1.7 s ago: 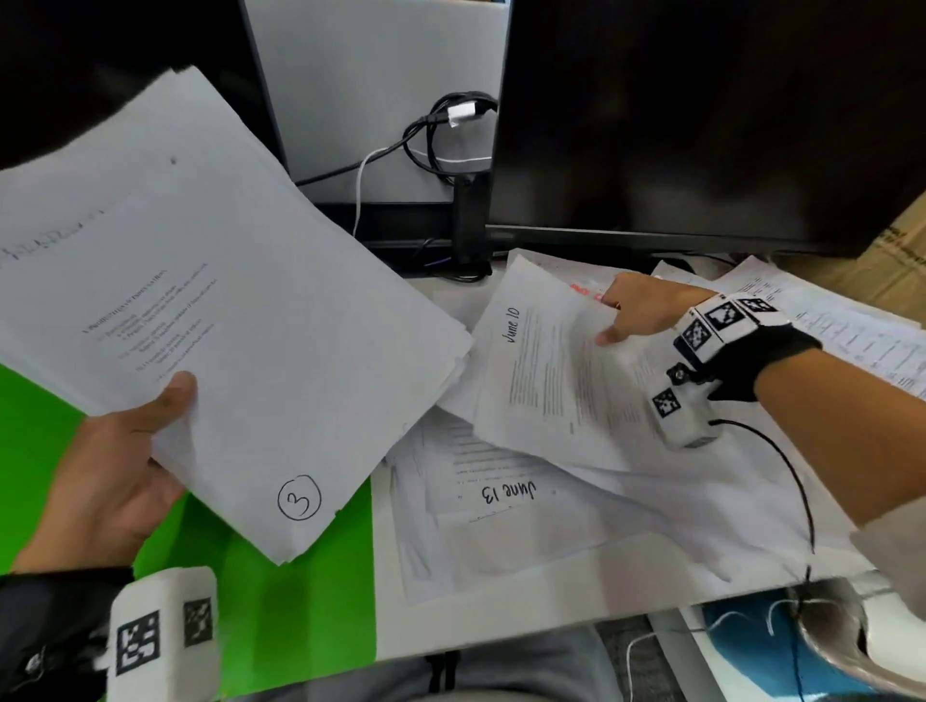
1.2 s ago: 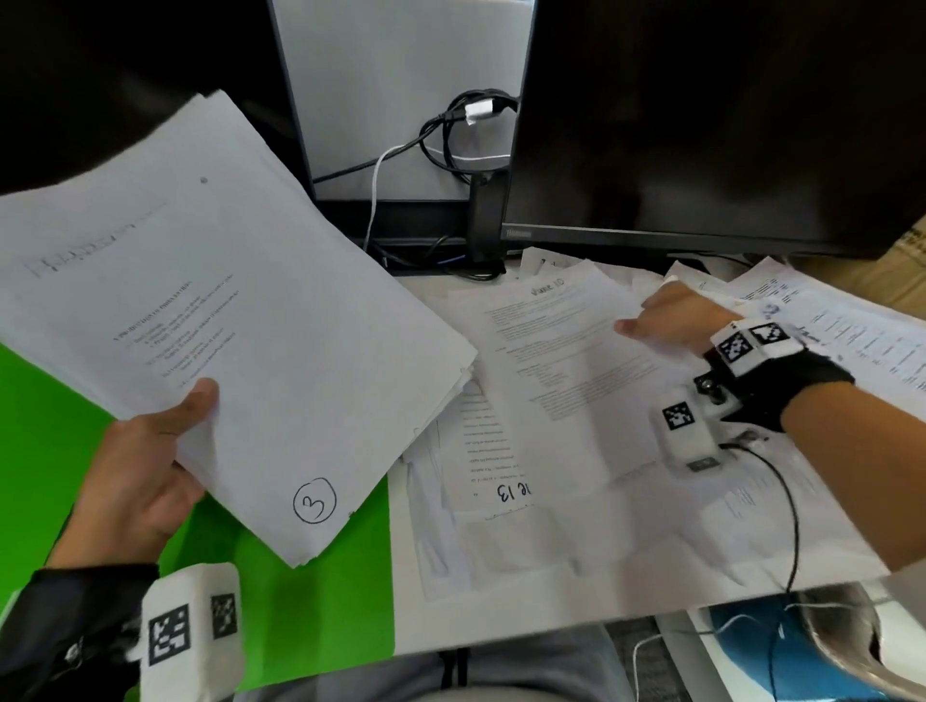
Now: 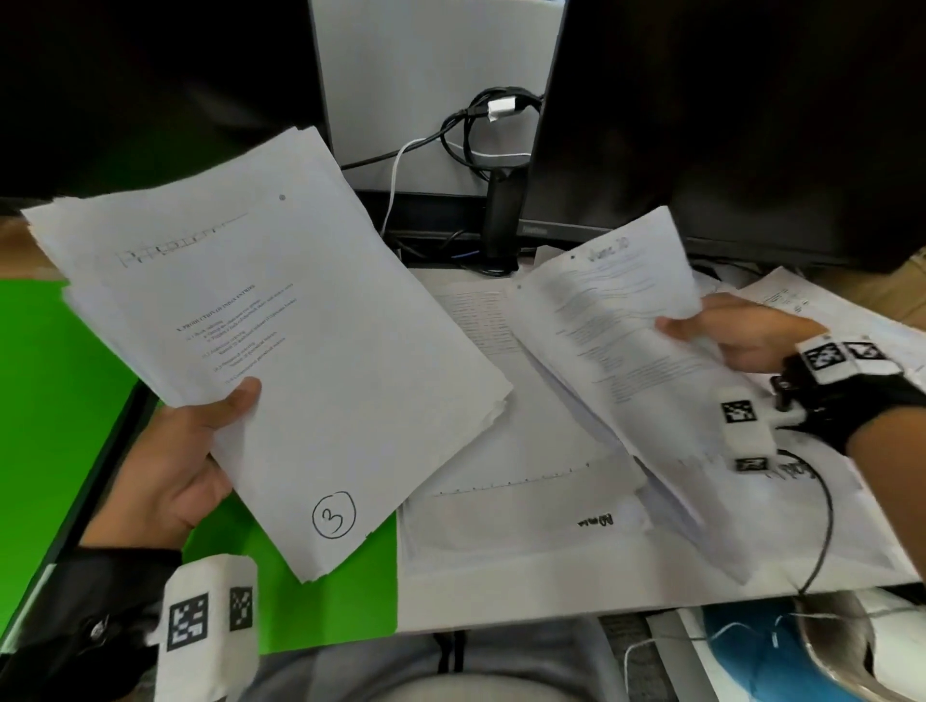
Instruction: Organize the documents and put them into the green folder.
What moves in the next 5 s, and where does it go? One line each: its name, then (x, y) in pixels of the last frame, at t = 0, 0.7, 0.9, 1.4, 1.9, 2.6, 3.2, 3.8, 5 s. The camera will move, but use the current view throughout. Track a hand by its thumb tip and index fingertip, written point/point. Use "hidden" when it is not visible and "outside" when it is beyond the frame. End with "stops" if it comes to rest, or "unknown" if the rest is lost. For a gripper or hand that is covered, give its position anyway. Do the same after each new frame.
thick stack of white documents: (278, 340) (308, 380) (298, 403) (334, 406) (359, 411) (348, 454) (402, 178) (407, 230) (232, 173)
sheaf of papers marked June 10: (637, 362) (558, 337) (511, 369) (577, 281) (690, 145) (398, 409) hidden hidden hidden
sheaf of papers marked TASK LIST: hidden hidden hidden hidden (505, 387) (505, 387) (505, 387) (505, 387) (645, 392)
left hand: (257, 380)/(257, 340) (270, 402)/(279, 375) (276, 413)/(286, 390) (282, 413)/(291, 389) (305, 409)/(316, 377) (319, 405)/(341, 395) (291, 258)/(277, 198) (343, 291)/(322, 247) (230, 280)/(214, 232)
right hand: (651, 340)/(650, 330) (576, 309)/(591, 309) (542, 334)/(551, 329) (625, 215)/(633, 128) (734, 70)/(735, 46) (436, 343)/(428, 324) (496, 216)/(506, 174) (501, 257)/(525, 216) (663, 297)/(657, 293)

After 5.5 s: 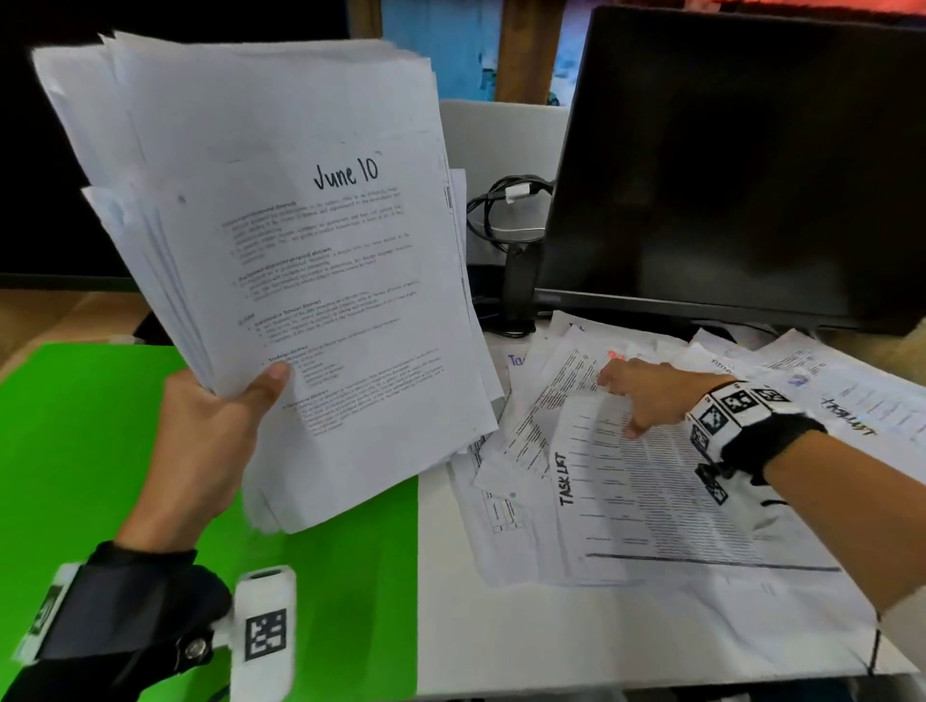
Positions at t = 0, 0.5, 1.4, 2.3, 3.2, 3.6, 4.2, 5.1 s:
thick stack of white documents: (304, 282) (316, 285) (292, 287) (289, 293) (287, 295) (283, 298) (242, 291) (424, 276)
sheaf of papers marked TASK LIST: (673, 485) (659, 462) (597, 481) (570, 486) (583, 482) (552, 465) (429, 268) hidden
left hand: (287, 364)/(282, 331) (307, 367)/(303, 343) (287, 367)/(278, 341) (271, 373)/(258, 341) (269, 386)/(258, 350) (261, 383)/(250, 350) (312, 373)/(308, 336) (364, 381)/(353, 327)
right hand: (628, 442)/(602, 393) (638, 391)/(603, 383) (560, 429)/(532, 406) (537, 415)/(489, 408) (538, 426)/(512, 414) (524, 389)/(496, 392) (536, 247)/(526, 215) (501, 280)/(509, 249)

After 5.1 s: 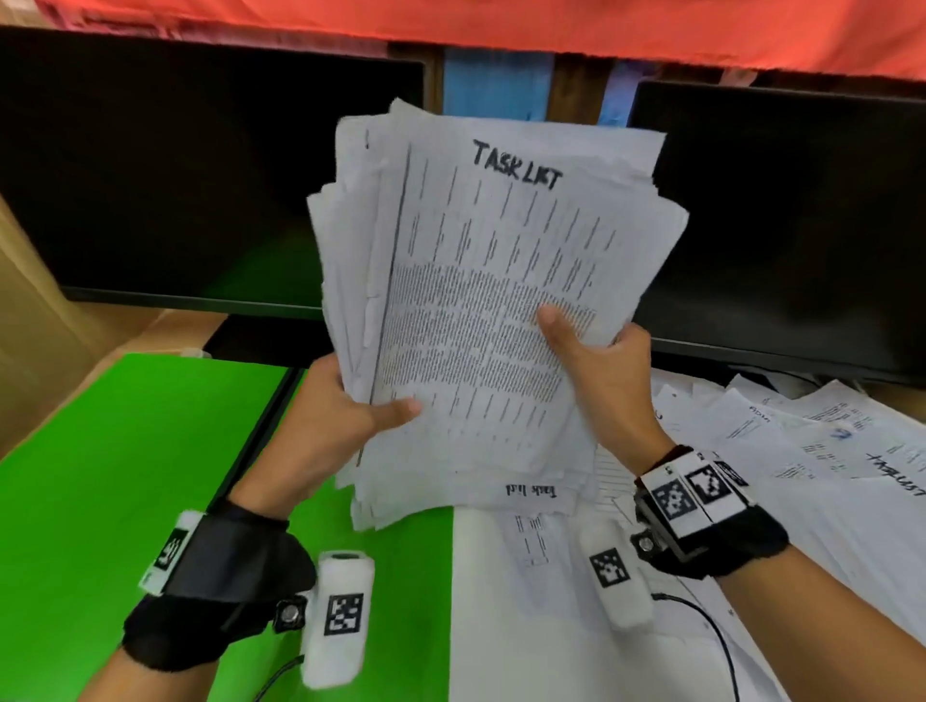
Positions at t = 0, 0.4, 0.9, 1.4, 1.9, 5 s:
thick stack of white documents: (477, 311) (469, 342) (471, 325) (454, 341) (433, 312) (428, 300)
left hand: (417, 403)/(411, 353) (421, 414)/(409, 375) (423, 407)/(407, 356) (414, 411)/(404, 380) (412, 391)/(411, 369) (422, 374)/(410, 371)
right hand: (547, 318)/(555, 290) (532, 373)/(549, 338) (530, 378)/(554, 340) (510, 404)/(526, 366) (663, 468)/(648, 432) (808, 414)/(818, 399)

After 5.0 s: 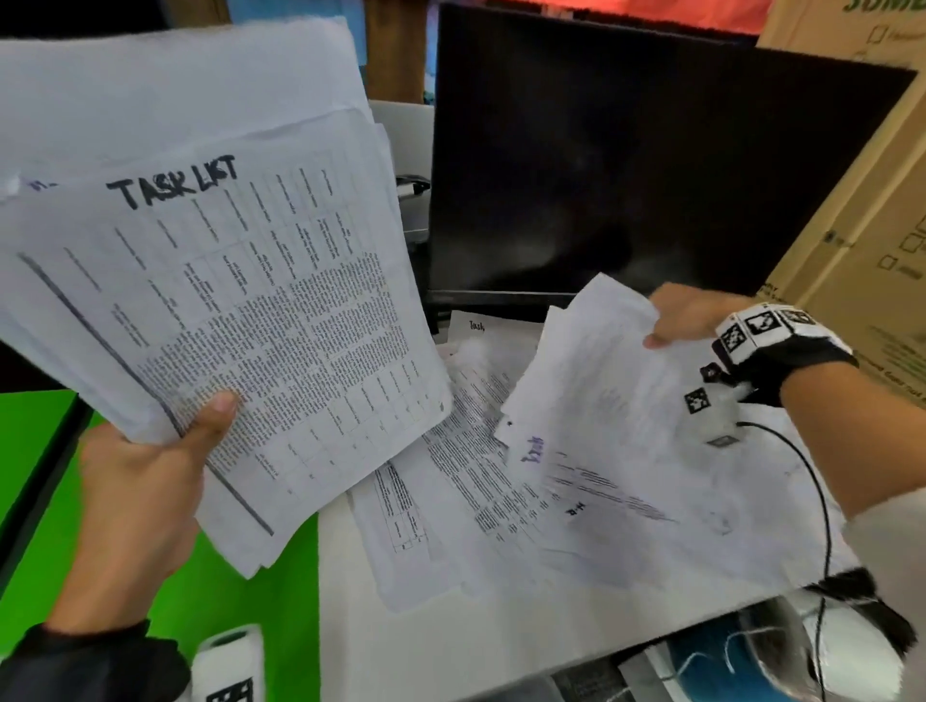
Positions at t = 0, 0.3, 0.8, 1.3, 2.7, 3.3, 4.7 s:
thick stack of white documents: (217, 282) (238, 299) (239, 299) (222, 311) (255, 302) (261, 304) (212, 397)
sheaf of papers marked with a circled 2: (644, 420) (674, 470) (606, 430) (511, 491) (647, 485) (603, 483) (356, 455)
left hand: (227, 375)/(211, 374) (246, 383)/(226, 376) (252, 393)/(241, 365) (237, 406)/(223, 383) (265, 406)/(258, 378) (263, 407)/(255, 380) (249, 473)/(278, 425)
right hand: (641, 345)/(648, 330) (625, 402)/(603, 381) (601, 351)/(604, 351) (528, 418)/(547, 392) (613, 411)/(598, 400) (573, 399)/(549, 398) (414, 385)/(398, 372)

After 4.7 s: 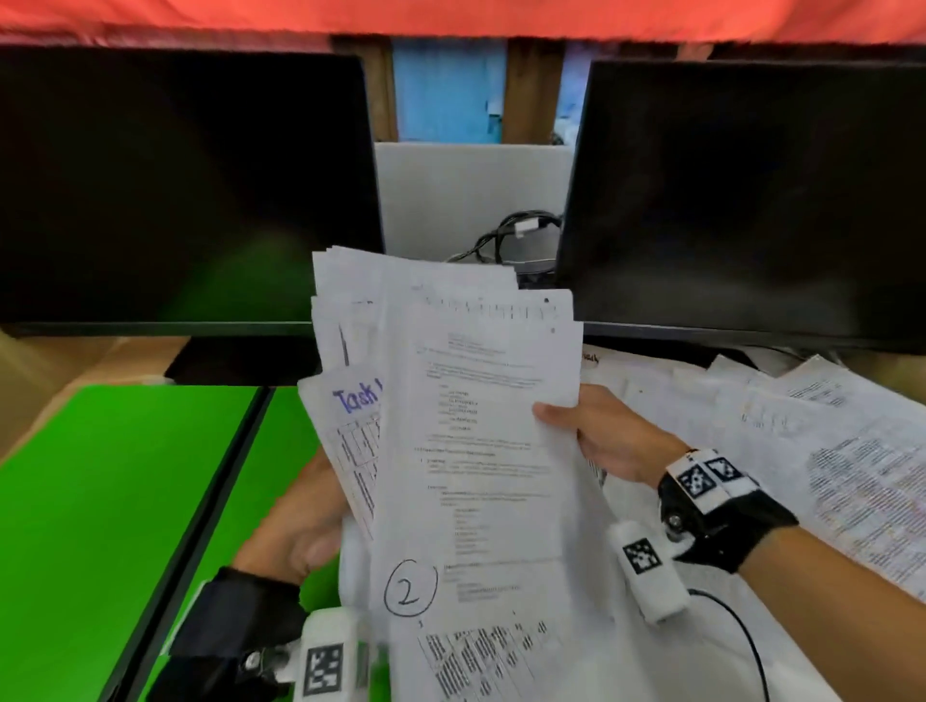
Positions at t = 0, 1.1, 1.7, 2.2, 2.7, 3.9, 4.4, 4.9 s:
thick stack of white documents: (383, 405) (488, 265) (469, 352) (467, 358) (448, 347) (380, 416) (451, 422) (520, 428)
sheaf of papers marked with a circled 12: (619, 464) (619, 464) (619, 464) (619, 464) (700, 506) (637, 574) (709, 507) (860, 556)
left hand: (415, 474)/(426, 435) (410, 358)/(395, 302) (420, 426)/(399, 362) (421, 417)/(415, 386) (425, 426)/(423, 408) (360, 472)/(360, 447) unknown
right hand: (537, 410)/(520, 396) (570, 339)/(598, 283) (540, 383)/(557, 335) (593, 413)/(616, 388) (779, 467)/(826, 439) (647, 502)/(658, 479) (776, 468)/(816, 462) outside

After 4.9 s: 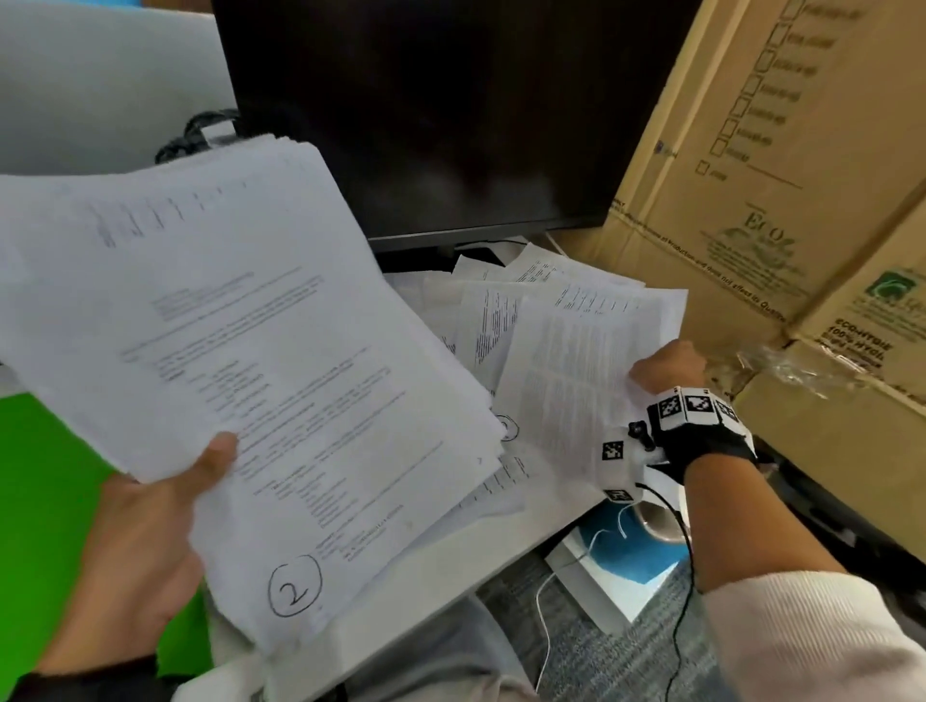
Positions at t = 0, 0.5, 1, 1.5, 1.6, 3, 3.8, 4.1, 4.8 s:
thick stack of white documents: (253, 384) (227, 384) (214, 405) (196, 425) (174, 426) (243, 442) (275, 449) (273, 454) (279, 442)
sheaf of papers marked with a circled 12: (579, 391) (610, 309) (518, 372) (533, 341) (542, 336) (501, 387) (494, 389) (497, 387) (460, 207)
left hand: (230, 438)/(233, 428) (202, 447)/(199, 431) (186, 463)/(182, 445) (165, 471)/(147, 463) (141, 482)/(130, 459) (204, 472)/(209, 455) (231, 473)/(229, 458) (232, 475)/(233, 459) (236, 462)/(237, 449)
right hand: (649, 377)/(667, 370) (672, 256)/(662, 259) (591, 351)/(593, 345) (593, 317)/(598, 304) (601, 299)/(611, 284) (558, 351)/(574, 343) (532, 359)/(561, 340) (541, 357)/(576, 341) (557, 119)/(548, 116)

